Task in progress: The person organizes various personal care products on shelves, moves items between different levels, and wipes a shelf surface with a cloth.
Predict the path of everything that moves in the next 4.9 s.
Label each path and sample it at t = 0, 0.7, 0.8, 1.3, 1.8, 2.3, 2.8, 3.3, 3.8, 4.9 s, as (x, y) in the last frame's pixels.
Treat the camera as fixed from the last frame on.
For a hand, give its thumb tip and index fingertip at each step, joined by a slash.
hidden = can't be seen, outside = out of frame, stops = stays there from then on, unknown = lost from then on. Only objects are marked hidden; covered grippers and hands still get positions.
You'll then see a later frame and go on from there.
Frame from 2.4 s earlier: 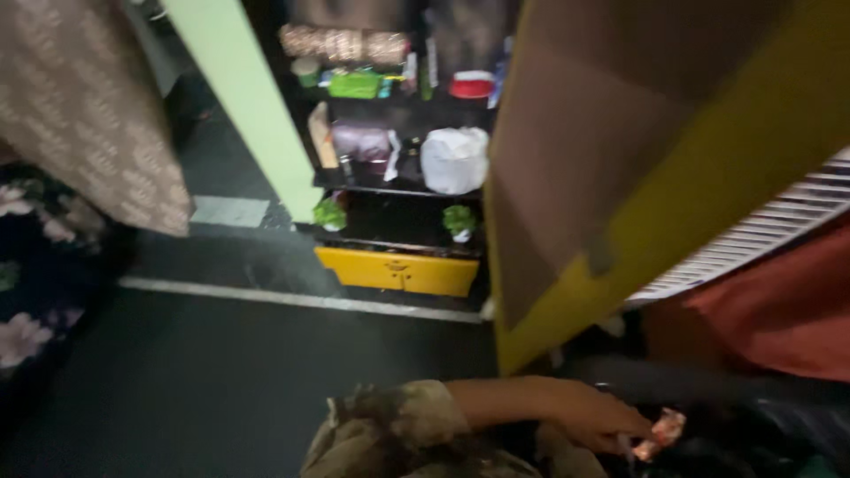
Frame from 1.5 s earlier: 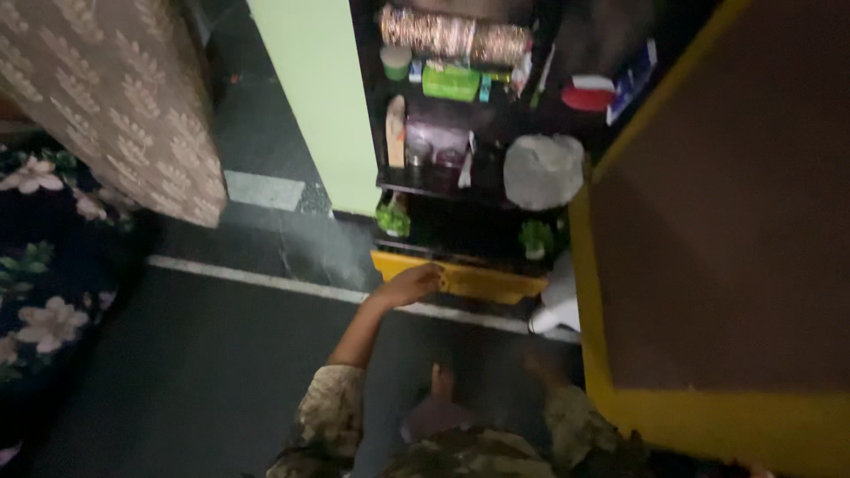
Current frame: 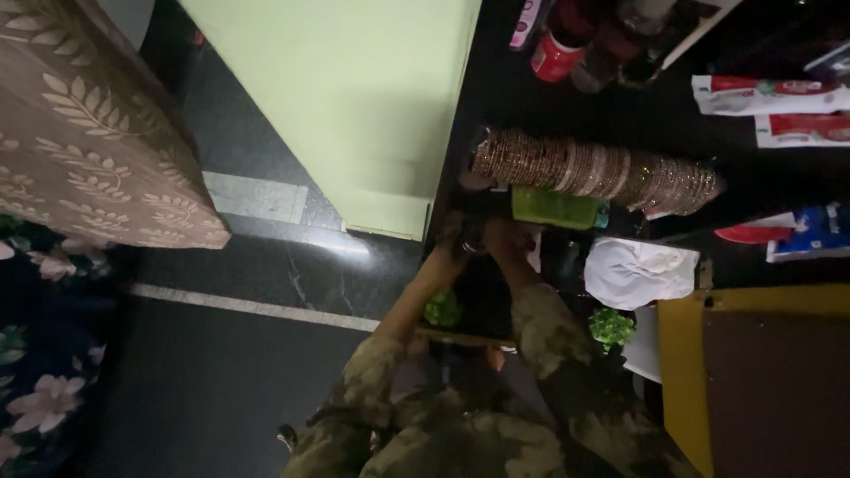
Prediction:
small round jar with silver lid: (471, 240) (466, 242) (467, 237) (460, 223) stops
left hand: (468, 249)/(460, 228) (474, 247)/(477, 232) (473, 249)/(475, 234) (495, 239)/(514, 243) (519, 287)/(522, 266) (507, 263)/(501, 264) (514, 246)/(503, 264) (599, 271)/(585, 273) (640, 266)/(634, 239) (592, 284)/(600, 272)
right hand: (489, 221)/(492, 221) (517, 219)/(513, 208) (527, 231)/(525, 219) (516, 264)/(515, 259) (509, 302)/(504, 296) (559, 280)/(564, 279) (587, 267)/(588, 261) (652, 251)/(647, 251) (666, 250)/(670, 244) (621, 305)/(633, 293)

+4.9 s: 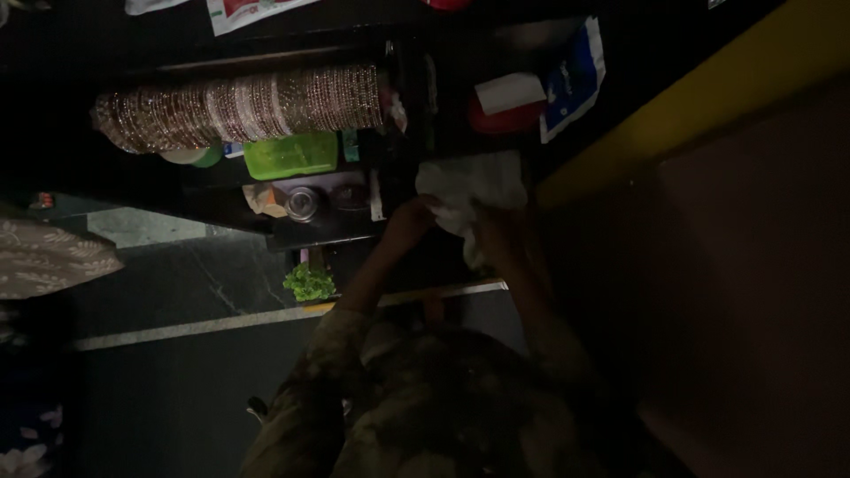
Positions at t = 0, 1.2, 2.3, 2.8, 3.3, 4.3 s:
left hand: (433, 216)/(437, 201) (480, 179)/(486, 177) (470, 195)/(445, 188) (475, 178)/(477, 178) (470, 192)/(474, 188) (455, 210)/(462, 184)
right hand: (467, 226)/(473, 210) (500, 201)/(515, 161) (465, 219)/(470, 195) (474, 226)/(490, 200) (465, 195)/(481, 183) (452, 204)/(460, 183)

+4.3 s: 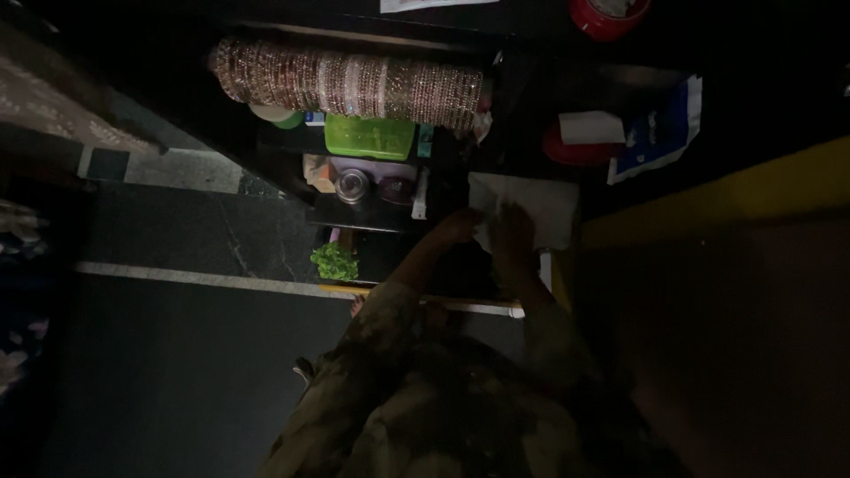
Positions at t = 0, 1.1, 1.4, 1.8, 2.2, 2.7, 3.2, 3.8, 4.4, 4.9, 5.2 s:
white plastic bag: (523, 210) (504, 214) stops
left hand: (503, 226)/(516, 202) (457, 216)/(450, 206) (438, 221)/(435, 207) (423, 221)/(419, 203) (421, 218)/(421, 205) (427, 223)/(424, 208) (426, 227)/(422, 213) (425, 227)/(420, 210) (397, 188)/(384, 153) (394, 181)/(376, 131) (394, 178)/(375, 128)
right hand: (492, 218)/(505, 199) (464, 230)/(464, 214) (453, 238)/(452, 217) (448, 248)/(450, 232) (453, 248)/(453, 236) (457, 253)/(458, 249) (461, 262)/(458, 260) (467, 264)/(454, 244) (459, 252)/(463, 237) (446, 239)/(446, 228) (425, 220)/(427, 209)

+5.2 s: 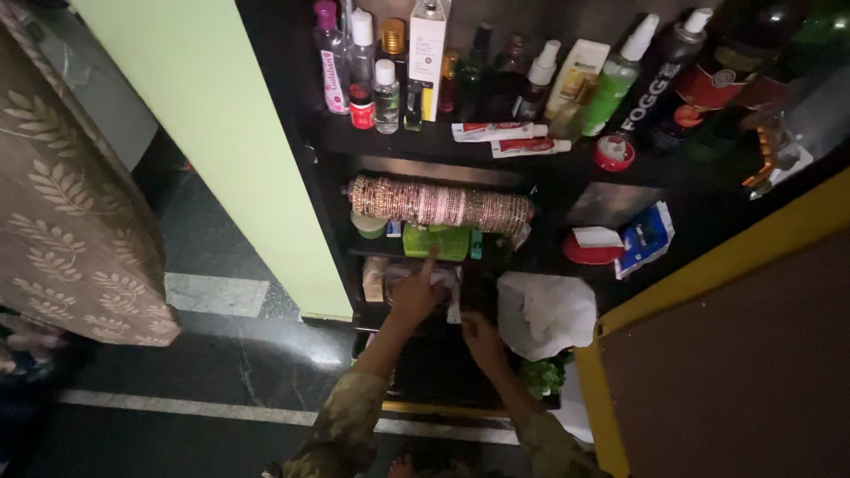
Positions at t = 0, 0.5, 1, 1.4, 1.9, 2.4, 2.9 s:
left hand: (444, 285)/(432, 244) (430, 271)/(425, 243) (462, 197)/(459, 147) (503, 202)/(503, 143) (491, 198)/(502, 144) (485, 199)/(501, 146) (479, 196)/(492, 138)
right hand: (463, 324)/(464, 314) (448, 288)/(449, 271) (523, 220)/(536, 192) (514, 192)/(549, 151) (517, 188)/(549, 148) (529, 176)/(547, 143) (534, 172)/(548, 140)

